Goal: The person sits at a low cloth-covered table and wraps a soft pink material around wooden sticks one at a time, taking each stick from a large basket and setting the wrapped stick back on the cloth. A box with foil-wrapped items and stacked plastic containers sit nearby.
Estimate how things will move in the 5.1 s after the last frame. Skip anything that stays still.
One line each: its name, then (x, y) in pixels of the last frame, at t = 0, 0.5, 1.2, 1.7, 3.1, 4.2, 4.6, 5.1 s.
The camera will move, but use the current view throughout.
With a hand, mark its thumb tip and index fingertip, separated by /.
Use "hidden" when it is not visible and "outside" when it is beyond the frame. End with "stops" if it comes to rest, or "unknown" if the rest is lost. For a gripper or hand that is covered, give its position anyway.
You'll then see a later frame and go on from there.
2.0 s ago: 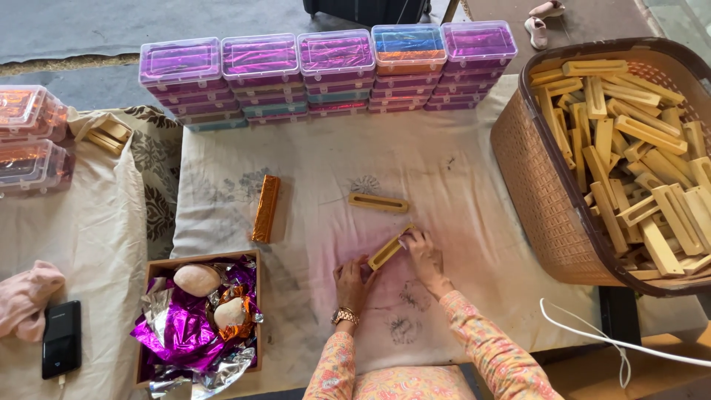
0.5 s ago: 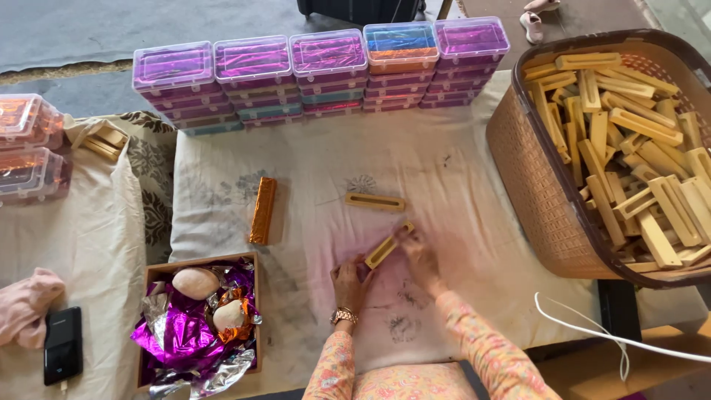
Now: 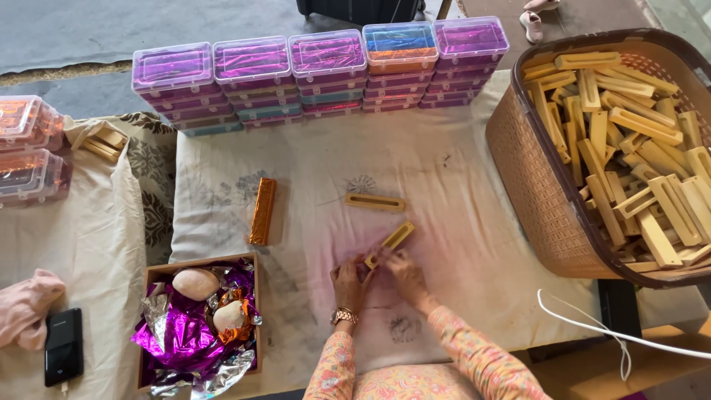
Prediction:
small pink cloth wad: (384, 253) (372, 259) (374, 262) (383, 257) (388, 249) (377, 263) (403, 237) (402, 231)
right hand: (393, 269)/(374, 251) (390, 274)/(372, 256) (386, 271)/(374, 260) (382, 263)/(378, 256) (399, 265)/(378, 249) (377, 265)/(373, 260) (412, 244)/(404, 230) (415, 246)/(398, 227)

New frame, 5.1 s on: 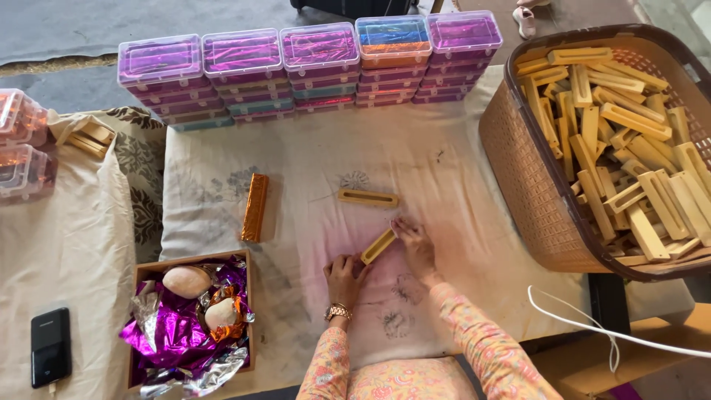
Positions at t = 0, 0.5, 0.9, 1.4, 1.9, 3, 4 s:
small pink cloth wad: (396, 227) (394, 231) (368, 254) (391, 237) (404, 226) (394, 245) (385, 240)
right hand: (408, 241)/(392, 223) (404, 246)/(384, 230) (381, 264)/(364, 249) (399, 256)/(386, 238) (414, 236)/(404, 217) (405, 260)/(386, 244) (396, 257)/(381, 237)

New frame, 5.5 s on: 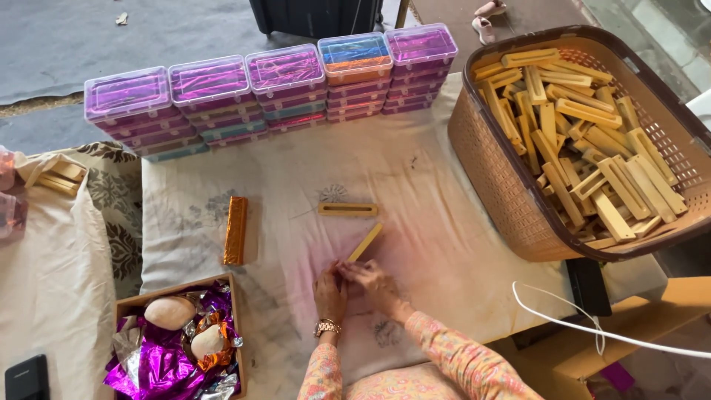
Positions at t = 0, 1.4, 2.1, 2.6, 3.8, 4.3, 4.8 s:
small pink cloth wad: (342, 268) (366, 248) (376, 233) (367, 247) (354, 266) (372, 249) (387, 234)
right hand: (362, 280)/(342, 266) (375, 262)/(355, 246) (387, 247)/(369, 232) (384, 261)/(363, 246) (372, 282)/(355, 264) (381, 265)/(367, 249) (397, 248)/(385, 237)

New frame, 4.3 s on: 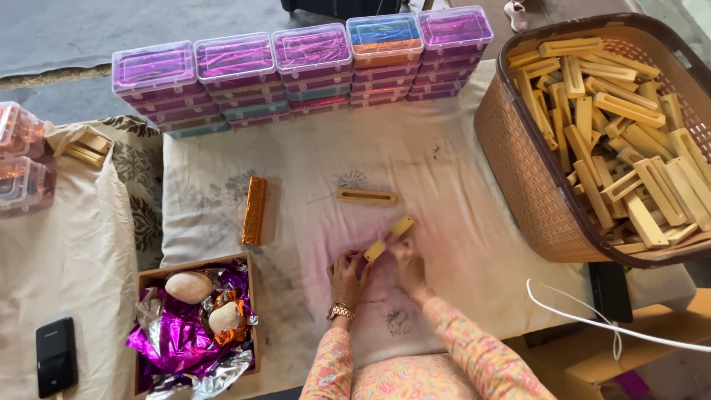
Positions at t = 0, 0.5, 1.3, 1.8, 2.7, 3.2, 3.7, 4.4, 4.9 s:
small pink cloth wad: (390, 239) (405, 225) (371, 251) (398, 226) (370, 251) (371, 252) (400, 221) (401, 239) (403, 239)
right hand: (398, 255)/(385, 238) (414, 240)/(402, 228) (387, 267)/(369, 247) (407, 243)/(396, 227) (386, 265)/(366, 249) (386, 267)/(368, 251) (410, 235)/(399, 218) (406, 250)/(396, 238) (402, 244)/(396, 238)

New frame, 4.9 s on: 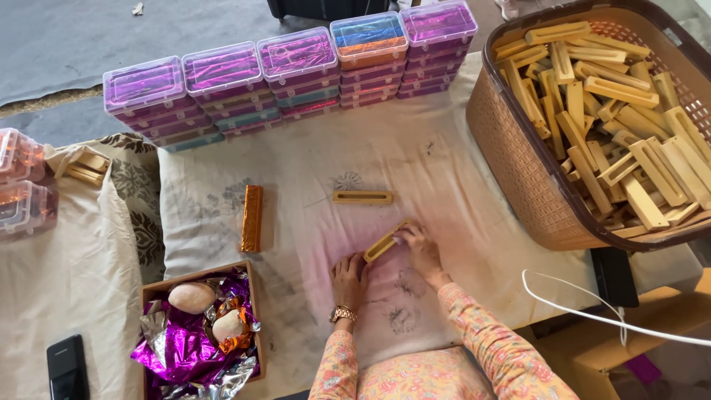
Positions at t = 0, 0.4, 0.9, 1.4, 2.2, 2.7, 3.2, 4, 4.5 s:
slotted wooden stick: (388, 241) (390, 241) (392, 240) (392, 243) (366, 259) (311, 236) stops
slotted wooden stick: (362, 197) (362, 197) (362, 197) (362, 197) (362, 197) (362, 197) (366, 202) (382, 226) (388, 234)
small pink cloth wad: (400, 237) (375, 255) (376, 254) (395, 239) (431, 239) (429, 236) (429, 239) (426, 237) (418, 227)
left hand: (369, 263)/(361, 252) (366, 264)/(360, 251) (368, 266)/(361, 253) (371, 267)/(362, 254) (351, 288)/(342, 278) (318, 271)/(299, 262) (360, 208)/(360, 206) (371, 259)/(363, 244) (370, 259)/(363, 244)
right hand: (400, 242)/(394, 236) (382, 264)/(372, 252) (383, 263)/(372, 247) (404, 248)/(387, 231) (435, 241)/(430, 226) (436, 243)/(429, 227) (436, 243)/(429, 227) (432, 243)/(426, 226) (424, 235)/(421, 219)

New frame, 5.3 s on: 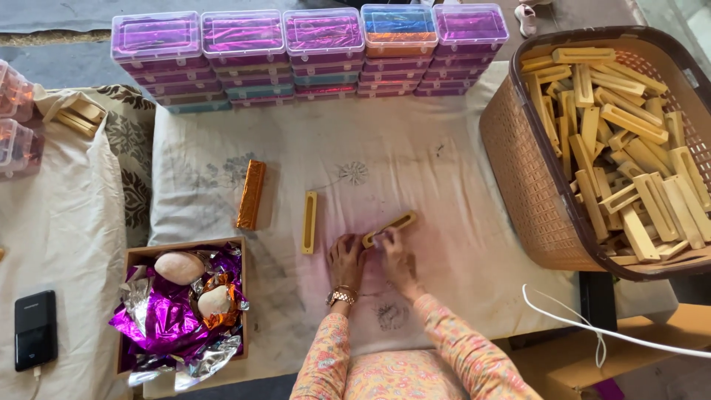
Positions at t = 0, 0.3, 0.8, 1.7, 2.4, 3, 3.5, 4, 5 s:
small pink cloth wad: (379, 240) (393, 233) (377, 242) (398, 228) (407, 223) (403, 228) (386, 237) (365, 244) (407, 224)
right hand: (388, 247)/(379, 234) (394, 246)/(387, 233) (381, 249)/(374, 238) (409, 243)/(391, 224) (410, 226)/(404, 217) (406, 232)/(397, 224) (388, 242)/(383, 235) (379, 259)/(364, 238) (401, 227)/(405, 220)

